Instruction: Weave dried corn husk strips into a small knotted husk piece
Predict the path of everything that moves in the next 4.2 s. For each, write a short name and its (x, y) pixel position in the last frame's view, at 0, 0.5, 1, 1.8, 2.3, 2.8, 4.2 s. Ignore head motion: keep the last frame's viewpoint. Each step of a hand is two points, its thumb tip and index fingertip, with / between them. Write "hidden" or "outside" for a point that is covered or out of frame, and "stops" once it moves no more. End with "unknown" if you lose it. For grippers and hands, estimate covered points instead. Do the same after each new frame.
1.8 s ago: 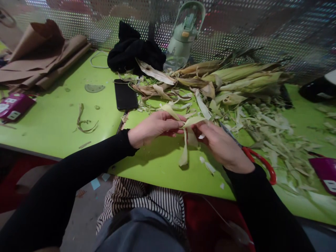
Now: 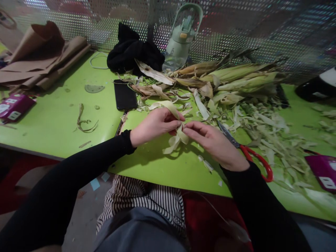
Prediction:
knotted pale corn husk strips: (181, 130) (181, 132) (187, 138) (184, 128) (189, 131) (188, 138) (185, 138)
left hand: (183, 122)/(184, 123) (181, 129)/(184, 130) (190, 140)/(194, 139) (184, 123)/(186, 121) (188, 134)/(191, 133) (183, 142)/(189, 143) (183, 141)/(183, 144)
right hand: (184, 128)/(184, 133) (189, 126)/(191, 131) (197, 132)/(198, 134) (188, 141)/(176, 139) (186, 128)/(187, 128) (187, 130)/(191, 134) (187, 136)/(188, 140)

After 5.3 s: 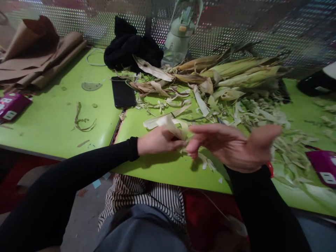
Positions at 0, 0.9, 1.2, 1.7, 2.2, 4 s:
knotted pale corn husk strips: hidden (186, 141) (186, 143) (187, 143) (191, 146) (208, 126)
right hand: (263, 121)/(190, 136) (200, 127)/(198, 133) (190, 140)/(191, 145) (191, 140)/(192, 146) (193, 146)/(197, 152) (195, 130)/(200, 126)

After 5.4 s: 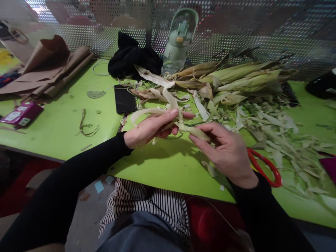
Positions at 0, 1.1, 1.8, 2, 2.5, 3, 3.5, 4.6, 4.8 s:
knotted pale corn husk strips: (181, 126) (192, 135) (189, 131) (186, 129) (187, 133) (187, 134) (191, 131) (184, 135) (188, 132)
left hand: (180, 107)/(191, 120) (196, 135)/(190, 137) (188, 120)/(193, 130) (183, 116)/(191, 125) (202, 140)/(185, 133) (184, 140)/(178, 140) (194, 135)/(189, 133) (180, 112)/(189, 121) (196, 127)/(182, 140)
right hand: (189, 134)/(190, 133) (192, 133)/(193, 133) (199, 121)/(198, 121) (188, 129)/(189, 126) (192, 141)/(194, 142) (190, 125)/(189, 135) (194, 123)/(191, 126) (194, 127)/(191, 130) (195, 124)/(194, 127)

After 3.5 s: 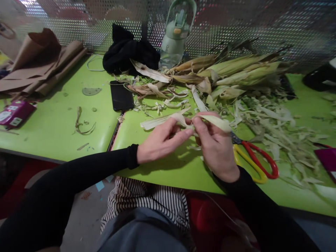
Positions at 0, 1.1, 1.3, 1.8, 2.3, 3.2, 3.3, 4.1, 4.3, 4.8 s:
knotted pale corn husk strips: (191, 126) (183, 130) (188, 127) (191, 134) (186, 127) (188, 132) (190, 136) (186, 134) stops
left hand: (194, 130)/(189, 129) (179, 107)/(188, 116) (195, 122)/(181, 136) (203, 133)/(184, 142) (187, 125)/(186, 128) (202, 146)/(187, 133) (200, 145)/(189, 136) (191, 139)/(186, 139) (190, 138)/(182, 142) (182, 144)/(182, 144)
right hand: (193, 118)/(190, 122) (193, 122)/(191, 125) (194, 119)/(193, 122) (199, 115)/(200, 121) (188, 120)/(190, 133) (191, 122)/(196, 134) (194, 121)/(194, 129) (187, 126)/(188, 129) (188, 126)/(189, 129) (177, 133)/(185, 128)

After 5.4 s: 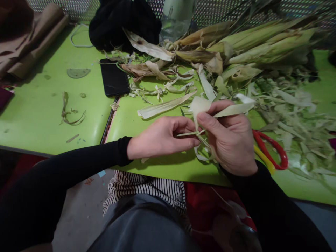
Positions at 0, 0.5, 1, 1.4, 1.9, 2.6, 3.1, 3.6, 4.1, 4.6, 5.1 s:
knotted pale corn husk strips: (197, 133) (197, 137) (192, 120) (194, 109) (195, 112) (189, 121) (193, 112) (195, 116) (199, 126) (193, 122) (192, 122)
left hand: (203, 144)/(200, 138) (205, 146)/(196, 145) (208, 123)/(185, 128) (195, 115)/(195, 112) (197, 118)/(197, 112) (199, 123)/(197, 127) (191, 121)/(192, 117) (206, 123)/(188, 124) (203, 135)/(192, 132) (199, 130)/(185, 125) (193, 123)/(187, 126)
right hand: (197, 112)/(202, 114) (192, 112)/(200, 113) (195, 124)/(197, 130) (194, 121)/(197, 126) (173, 128)/(169, 133) (172, 140)/(171, 148) (199, 118)/(200, 110) (195, 115)/(192, 113) (203, 114)/(202, 122) (193, 118)/(197, 124) (194, 124)/(191, 127)

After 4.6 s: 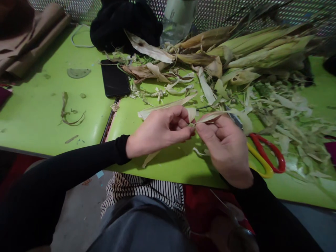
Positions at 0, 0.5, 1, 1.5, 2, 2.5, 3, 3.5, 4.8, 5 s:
knotted pale corn husk strips: (193, 125) (193, 125) (192, 120) (192, 129) (192, 129) (194, 127) (179, 104) (174, 97) (182, 102) (187, 120)
long flat pale corn husk strip: (166, 106) (166, 106) (166, 106) (166, 106) (166, 106) (166, 106) (166, 106) hidden (209, 79) (203, 125)
left hand: (200, 133)/(186, 128) (193, 126)/(188, 129) (193, 124)/(189, 120) (192, 135)/(192, 138) (190, 131)/(191, 133) (198, 123)/(187, 130) (183, 104)/(181, 109) (179, 94)/(177, 100) (185, 101)/(178, 102) (187, 123)/(179, 122)
right hand: (194, 121)/(197, 127) (195, 127)/(191, 130) (202, 116)/(190, 120) (192, 122)/(194, 121) (200, 113)/(193, 120) (203, 113)/(193, 121) (168, 139)/(175, 137) (177, 130)/(176, 131) (197, 119)/(193, 113) (187, 127)/(188, 127)

